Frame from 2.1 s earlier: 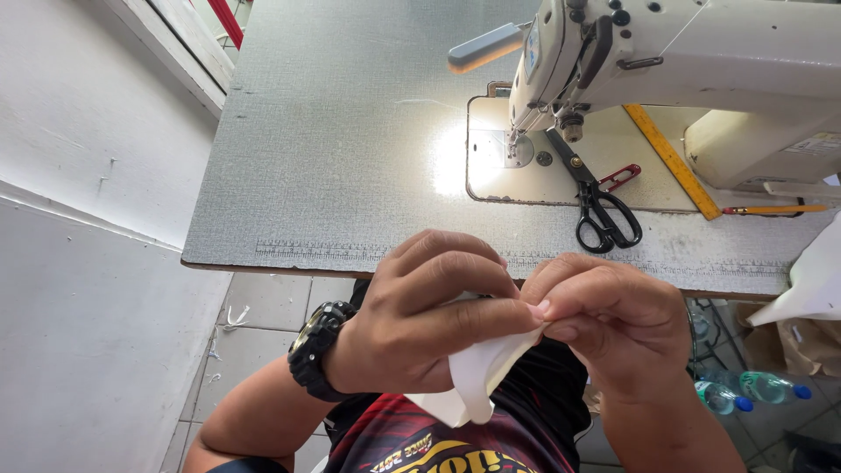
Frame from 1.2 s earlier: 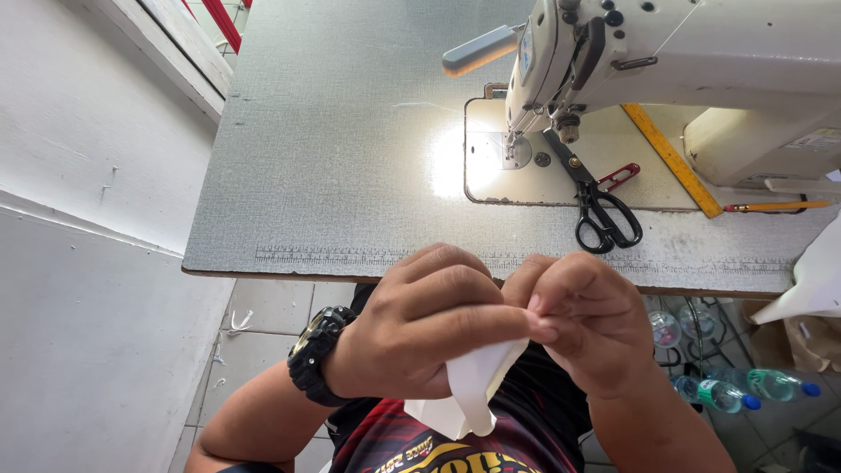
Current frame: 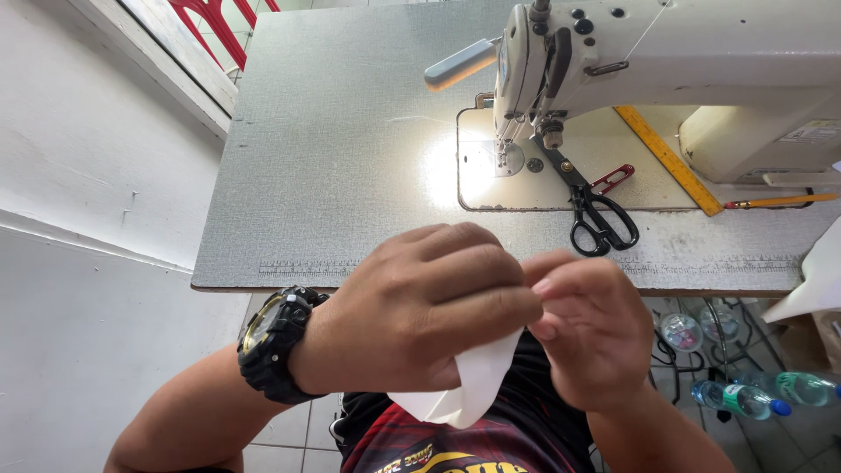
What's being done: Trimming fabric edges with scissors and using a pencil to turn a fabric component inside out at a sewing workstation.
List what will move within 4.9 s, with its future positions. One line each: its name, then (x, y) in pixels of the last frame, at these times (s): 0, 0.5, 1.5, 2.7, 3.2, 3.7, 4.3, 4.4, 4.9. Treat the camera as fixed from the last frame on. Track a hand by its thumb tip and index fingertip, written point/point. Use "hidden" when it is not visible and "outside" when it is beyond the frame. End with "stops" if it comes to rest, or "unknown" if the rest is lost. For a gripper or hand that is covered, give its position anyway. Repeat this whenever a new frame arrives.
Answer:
white sewn fabric strip: (478, 378) (490, 359) (525, 315) (515, 321) (510, 331) (521, 315) (525, 311) (528, 314) (491, 292)
left hand: (496, 304)/(538, 305) (488, 291)/(515, 261) (501, 276)/(513, 264) (519, 313)/(512, 294) (500, 309)/(508, 282) (500, 298)/(507, 305) (521, 334)/(538, 313) (521, 340)/(541, 314) (483, 298)/(487, 281)
right hand: (545, 331)/(546, 306) (550, 304)/(545, 293) (552, 272)/(535, 259) (547, 303)/(548, 290) (541, 282)/(542, 289) (541, 271)/(537, 278) (537, 269)/(537, 283) (532, 272)/(531, 286) (530, 295)/(517, 272)

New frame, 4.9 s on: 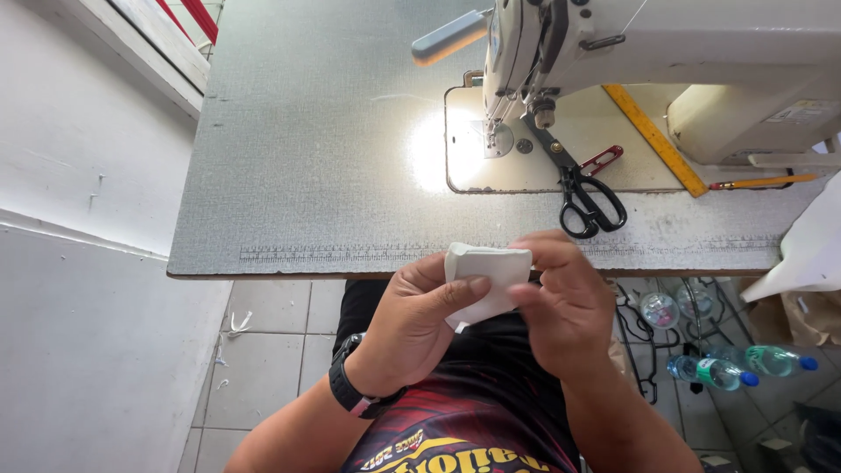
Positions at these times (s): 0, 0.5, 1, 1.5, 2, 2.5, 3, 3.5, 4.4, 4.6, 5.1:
white sewn fabric strip: (491, 279) (485, 330) (468, 311) (468, 314) (476, 321) (475, 337) (481, 317) (485, 321) (509, 320) (512, 285) (521, 250)
left hand: (483, 285)/(486, 267) (483, 289)/(491, 279) (470, 284)/(475, 267) (466, 259)/(431, 291) (479, 283)/(472, 299) (476, 285)/(473, 301) (462, 265)/(463, 273) (478, 269)/(477, 268) (509, 265)/(497, 284) (476, 249)/(458, 217) (473, 255)/(470, 219)
right hand: (533, 281)/(518, 258) (506, 302)/(518, 286) (490, 310)/(491, 308) (484, 318)/(504, 340) (499, 321)/(514, 340) (501, 328)/(514, 348) (513, 321)/(533, 344) (513, 323)/(513, 316) (538, 328)/(532, 327) (524, 309)/(537, 316) (508, 293)/(513, 287)

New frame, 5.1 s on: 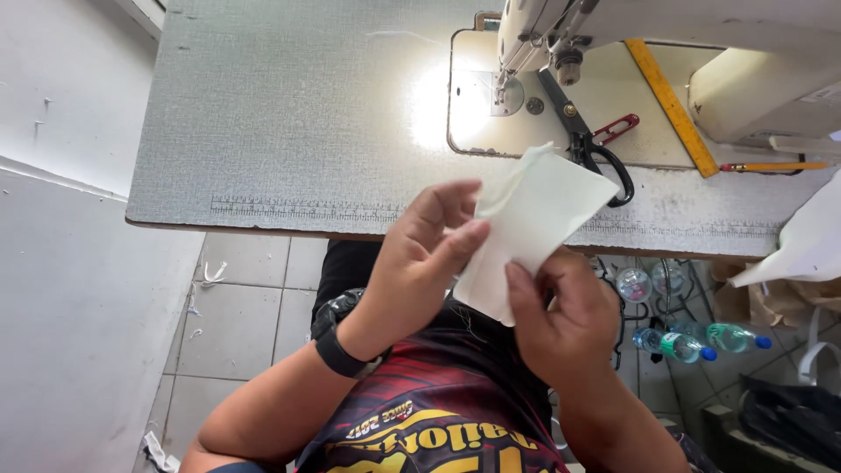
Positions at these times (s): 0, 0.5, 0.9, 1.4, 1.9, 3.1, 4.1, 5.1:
white sewn fabric strip: (532, 226) (530, 210) (561, 211) (553, 197) (577, 189) (561, 200) (568, 190) (538, 201)
left hand: (480, 228)/(478, 186) (509, 232)/(499, 237) (498, 188)/(490, 183) (542, 126)/(535, 70) (541, 135)/(559, 127) (546, 113)/(549, 128) (566, 158)/(529, 146) (513, 136)/(530, 150)
right hand: (512, 272)/(517, 265) (554, 279)/(539, 228) (586, 198)/(589, 189) (611, 124)/(628, 154) (624, 112)/(642, 105) (598, 107)/(625, 151) (600, 119)/(622, 153) (570, 141)/(559, 123)

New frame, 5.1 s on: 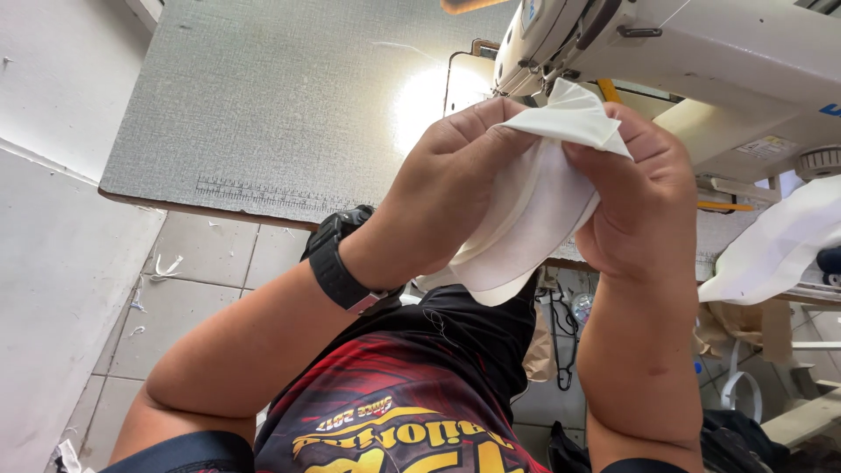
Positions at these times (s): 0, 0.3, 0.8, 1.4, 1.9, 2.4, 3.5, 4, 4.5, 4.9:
white sewn fabric strip: (545, 191) (559, 190) (532, 196) (591, 187) (554, 228) (512, 163) (512, 265) (538, 254) (425, 199) (433, 196)
yellow pencil: (717, 206) (717, 206) (717, 206) (717, 206) (717, 206) (717, 206) (717, 206) (717, 206) (653, 201) (563, 228)
left hand: (535, 127)/(546, 143) (533, 174)/(531, 164) (518, 134)/(518, 157) (567, 247)/(553, 202) (550, 166)/(547, 171) (533, 210)/(526, 168) (529, 227)/(543, 211) (513, 192)/(511, 195) (246, 151)/(233, 134) (281, 170)/(280, 171)
right hand: (576, 142)/(565, 127) (572, 139)/(595, 170) (557, 138)/(562, 156) (587, 159)/(580, 147) (565, 187)/(575, 192) (512, 190)/(541, 168) (539, 236)/(540, 231) (621, 222)/(607, 221) (666, 208)/(664, 200) (682, 250)/(667, 257)

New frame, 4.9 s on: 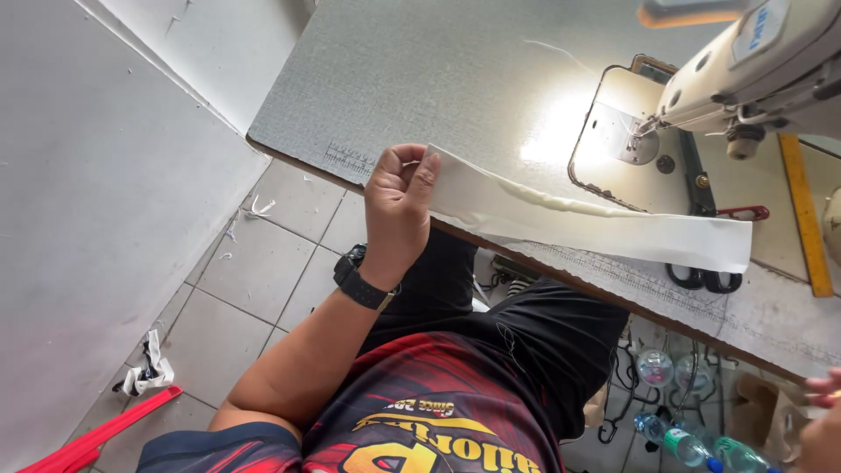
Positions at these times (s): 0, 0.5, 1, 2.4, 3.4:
white sewn fabric strip: (578, 226) (600, 242) (620, 247) (648, 255) (648, 249)
yellow pencil: (705, 297) (490, 299) (510, 292) (515, 321) (516, 316)
left hand: (433, 158)/(430, 158) (453, 177)/(453, 186) (479, 206)/(475, 216) (527, 265)/(532, 285) (508, 223)/(516, 242)
right hand: outside/(818, 366) (502, 341)/(502, 300) (505, 321)/(518, 285) (512, 333)/(517, 321) (532, 349)/(530, 324)

